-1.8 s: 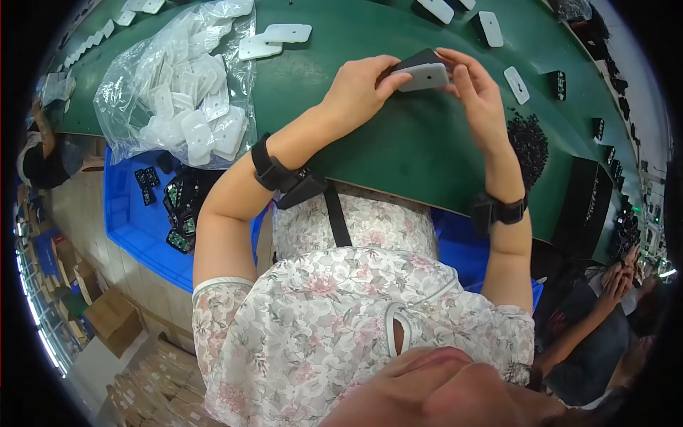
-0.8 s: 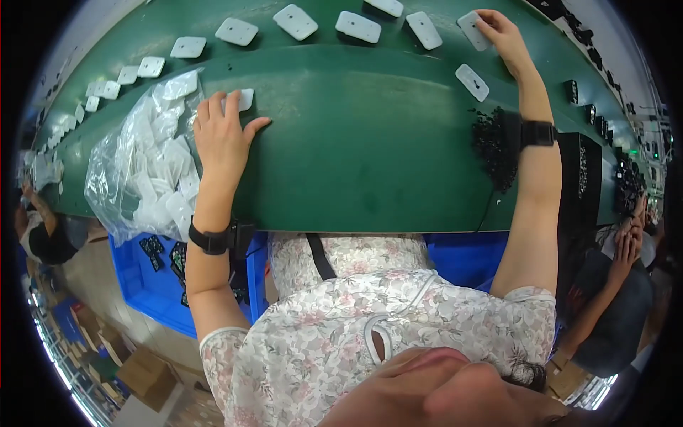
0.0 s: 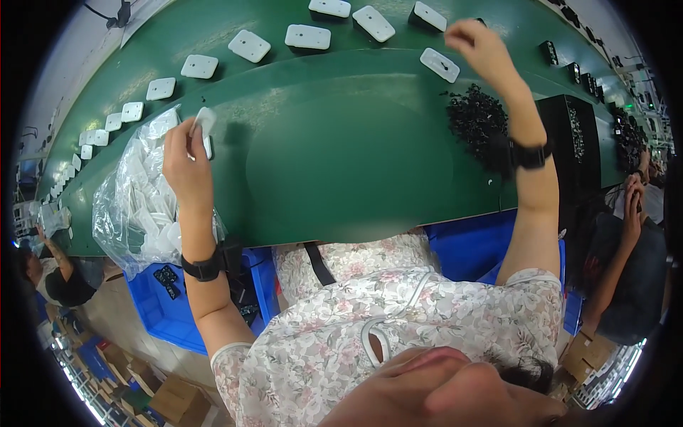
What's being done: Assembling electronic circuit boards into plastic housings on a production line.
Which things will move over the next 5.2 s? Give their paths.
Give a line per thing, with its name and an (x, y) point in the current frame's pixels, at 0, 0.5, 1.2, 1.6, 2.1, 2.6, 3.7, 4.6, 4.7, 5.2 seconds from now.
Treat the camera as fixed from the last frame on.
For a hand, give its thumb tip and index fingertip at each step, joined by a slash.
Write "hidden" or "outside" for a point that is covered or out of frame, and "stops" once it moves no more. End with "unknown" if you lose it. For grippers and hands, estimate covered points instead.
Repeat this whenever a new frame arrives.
white plastic cover: (203, 122) (349, 126) (333, 128) (338, 113) (334, 115) (344, 125) (313, 133) (323, 129) (324, 129) (332, 126)
black housing with circuit board: (480, 23) (480, 23) (480, 23) (480, 23) (480, 23) (480, 23) (401, 124) (311, 148) (312, 148) (328, 105)
small black button: hidden hidden (347, 119) (348, 122) (343, 124) hidden (328, 126) hidden hidden hidden
left hand: (198, 128)/(194, 119) (336, 117)/(343, 111) (343, 124)/(345, 115) (340, 126)/(339, 114) (339, 126)/(334, 127) (349, 133)/(346, 130) (317, 146)/(320, 115) (297, 159)/(320, 128) (307, 159)/(323, 129) (345, 129)/(343, 112)
right hand: (451, 40)/(450, 32) (449, 91)/(445, 85) (356, 118)/(355, 112) (361, 126)/(365, 123) (353, 129)/(360, 126) (361, 134)/(369, 122) (408, 129)/(412, 102) (344, 148)/(329, 131) (346, 149)/(330, 131) (364, 111)/(359, 80)

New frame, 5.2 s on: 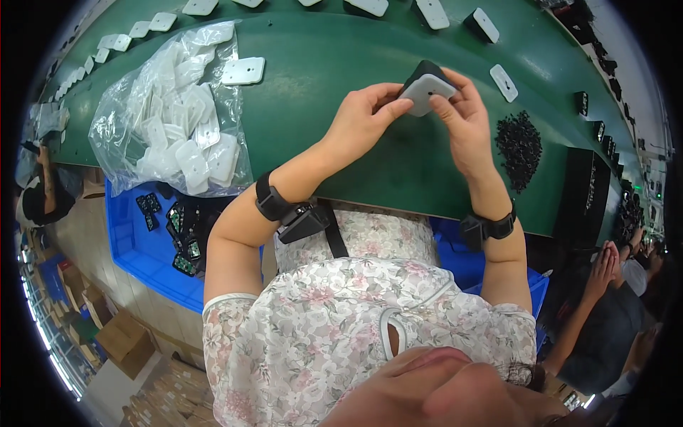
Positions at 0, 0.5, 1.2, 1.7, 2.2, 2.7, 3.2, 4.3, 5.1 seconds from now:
white plastic cover: (427, 93) (530, 65) (518, 54) stops
black housing with circuit board: (424, 73) (523, 68) (507, 54) stops
white plastic cover: (504, 82) (504, 82) (508, 84) (470, 84) (460, 94) (444, 91) (430, 86) (435, 72) (440, 81)
white plastic cover: (243, 72) (251, 70) (262, 68) (317, 97) stops
left hand: (409, 105)/(408, 89) (270, 76)/(277, 60) (255, 75)/(252, 59) (411, 129)/(428, 86) (424, 108)/(434, 91) (409, 98)/(425, 89) (405, 88)/(412, 80) (416, 92)/(418, 80) (420, 94)/(415, 91)
right hand: (436, 95)/(436, 66) (532, 56)/(529, 49) (501, 91)/(508, 73) (472, 84)/(464, 82) (452, 108)/(449, 100) (522, 111)/(527, 111) (497, 95)/(493, 86) (437, 98)/(441, 97) (434, 96)/(445, 83)

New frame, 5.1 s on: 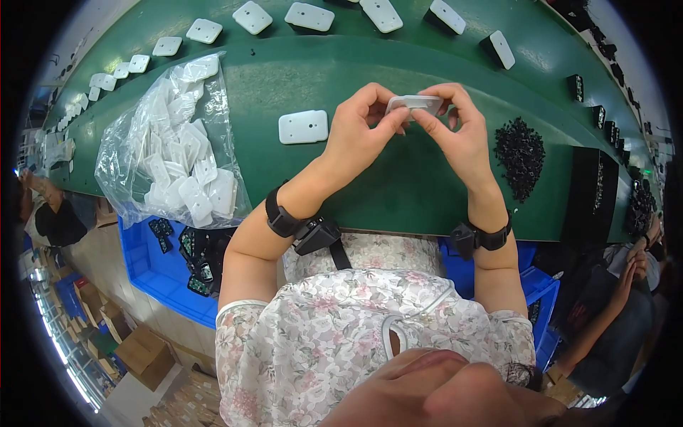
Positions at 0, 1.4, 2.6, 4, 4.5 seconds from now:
white plastic cover: (414, 105) (422, 110) hidden (523, 61) (523, 61)
black housing with circuit board: (575, 88) (577, 91) (422, 120) (513, 62) (513, 62)
pile of small black buttons: (520, 156) (520, 156) (520, 156) (520, 156) (506, 138)
left hand: (405, 109)/(399, 106) (389, 132)/(394, 91) (375, 125)/(413, 105) (288, 152)/(287, 116) (299, 137)/(292, 124)
right hand: (419, 110)/(429, 95) (574, 93)/(588, 83) (430, 133)/(432, 105) (531, 66)/(531, 57) (499, 133)/(505, 128)

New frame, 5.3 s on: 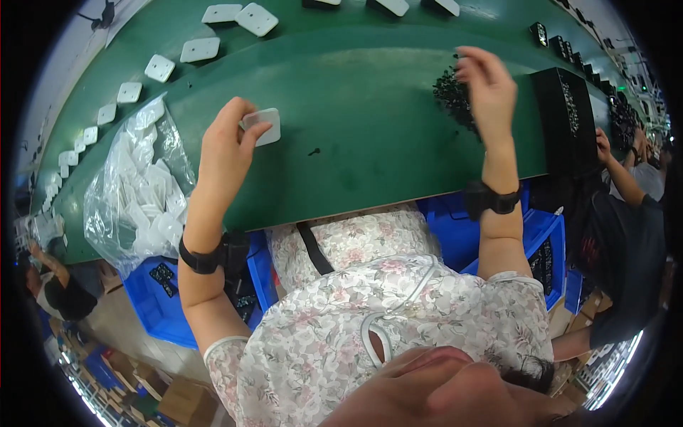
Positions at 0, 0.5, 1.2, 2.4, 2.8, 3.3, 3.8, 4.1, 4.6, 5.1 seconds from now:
white plastic cover: (261, 127) (361, 84) (350, 75) (180, 321) (234, 319) (302, 304) (303, 302) (305, 287) (298, 309) hidden
black tray of circuit board housings: (189, 281) (189, 281) (189, 281) (189, 281) (189, 281) (218, 279) (224, 275) (229, 272) (225, 284) (200, 317)
pile of small black buttons: (457, 98) (461, 101) (358, 114) stops
left hand: (265, 129)/(256, 116) (351, 74)/(347, 81) (339, 65)/(339, 73) (179, 335)/(181, 330) (220, 328)/(218, 323) (275, 285)/(280, 282) (278, 283)/(283, 280) (277, 279)/(283, 281) (267, 298)/(276, 296) (245, 352)/(252, 353)
right hand: (471, 61)/(470, 53) (492, 67)/(488, 63) (501, 103)/(500, 96) (258, 127)/(237, 125) (204, 236)/(205, 236) (194, 209)/(196, 206) (203, 218)/(208, 215) (207, 217)/(212, 214) (203, 222)/(208, 219) (190, 252)/(191, 248)

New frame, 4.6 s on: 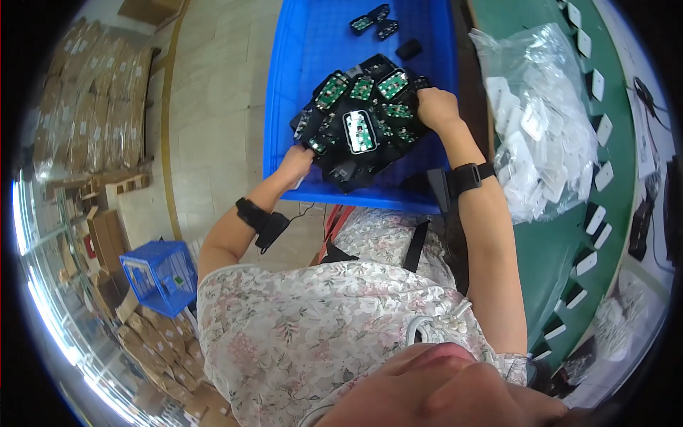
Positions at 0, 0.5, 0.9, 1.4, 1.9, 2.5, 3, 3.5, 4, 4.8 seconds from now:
white plastic cover: (296, 183) hidden hidden hidden hidden hidden (546, 276) (512, 224) (516, 218) (515, 205)
black tray of circuit board housings: (359, 123) (344, 113) (473, 161) (514, 317) (478, 360) (470, 350) (482, 354) stops
left hand: (314, 150)/(315, 160) (256, 134)/(254, 142) (302, 75)/(303, 69) (551, 233)/(547, 219) (515, 341)/(519, 333) (506, 336)/(507, 331) (554, 317)/(546, 300) (528, 231)/(530, 225) (519, 216)/(525, 217) (517, 205)/(520, 205)
right hand: (424, 100)/(423, 103) (421, 103)/(422, 102) (540, 184)/(544, 179) (475, 348)/(471, 355) (419, 370)/(408, 373) (422, 353)/(410, 356) (418, 374)/(420, 368) (500, 285)/(505, 278) (535, 247)/(529, 250) (518, 218)/(516, 213)

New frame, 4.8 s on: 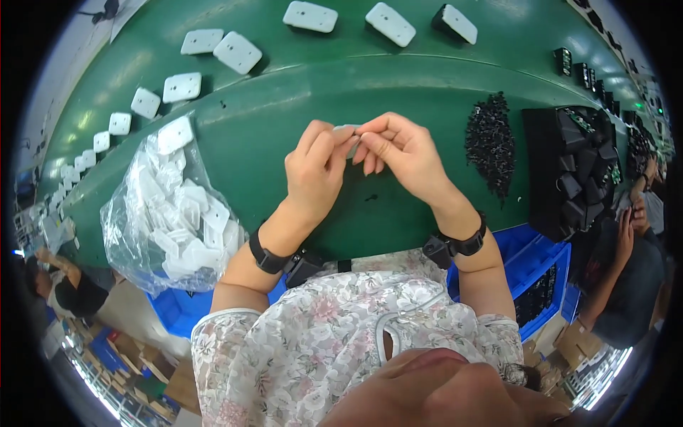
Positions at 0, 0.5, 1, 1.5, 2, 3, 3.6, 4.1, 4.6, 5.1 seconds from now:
white plastic cover: (347, 139) (365, 134) (365, 124) (366, 128) (367, 132) (306, 124) (340, 106) (380, 138) hidden hidden
black housing with circuit board: hidden hidden hidden hidden hidden (595, 159) (449, 151) (434, 157) (383, 140) (379, 140)
small black button: (356, 133) (358, 139) (356, 131) (360, 137) (335, 129) (300, 119) (343, 127) (385, 138) hidden hidden
left hand: (348, 134)/(345, 131) (355, 142)/(352, 125) (350, 139)/(354, 128) (355, 145)/(352, 140) (351, 146)/(351, 139) (285, 103)/(287, 100) (339, 126)/(330, 93) (360, 140)/(377, 110) (343, 143)/(371, 123) (357, 155)/(366, 125)
right hand: (367, 134)/(360, 136) (371, 141)/(373, 137) (369, 133)/(378, 131) (364, 135)/(376, 134) (366, 143)/(375, 118) (589, 157)/(603, 130) (466, 168)/(478, 132) (444, 166)/(447, 148) (393, 147)/(388, 127) (387, 150)/(379, 132)

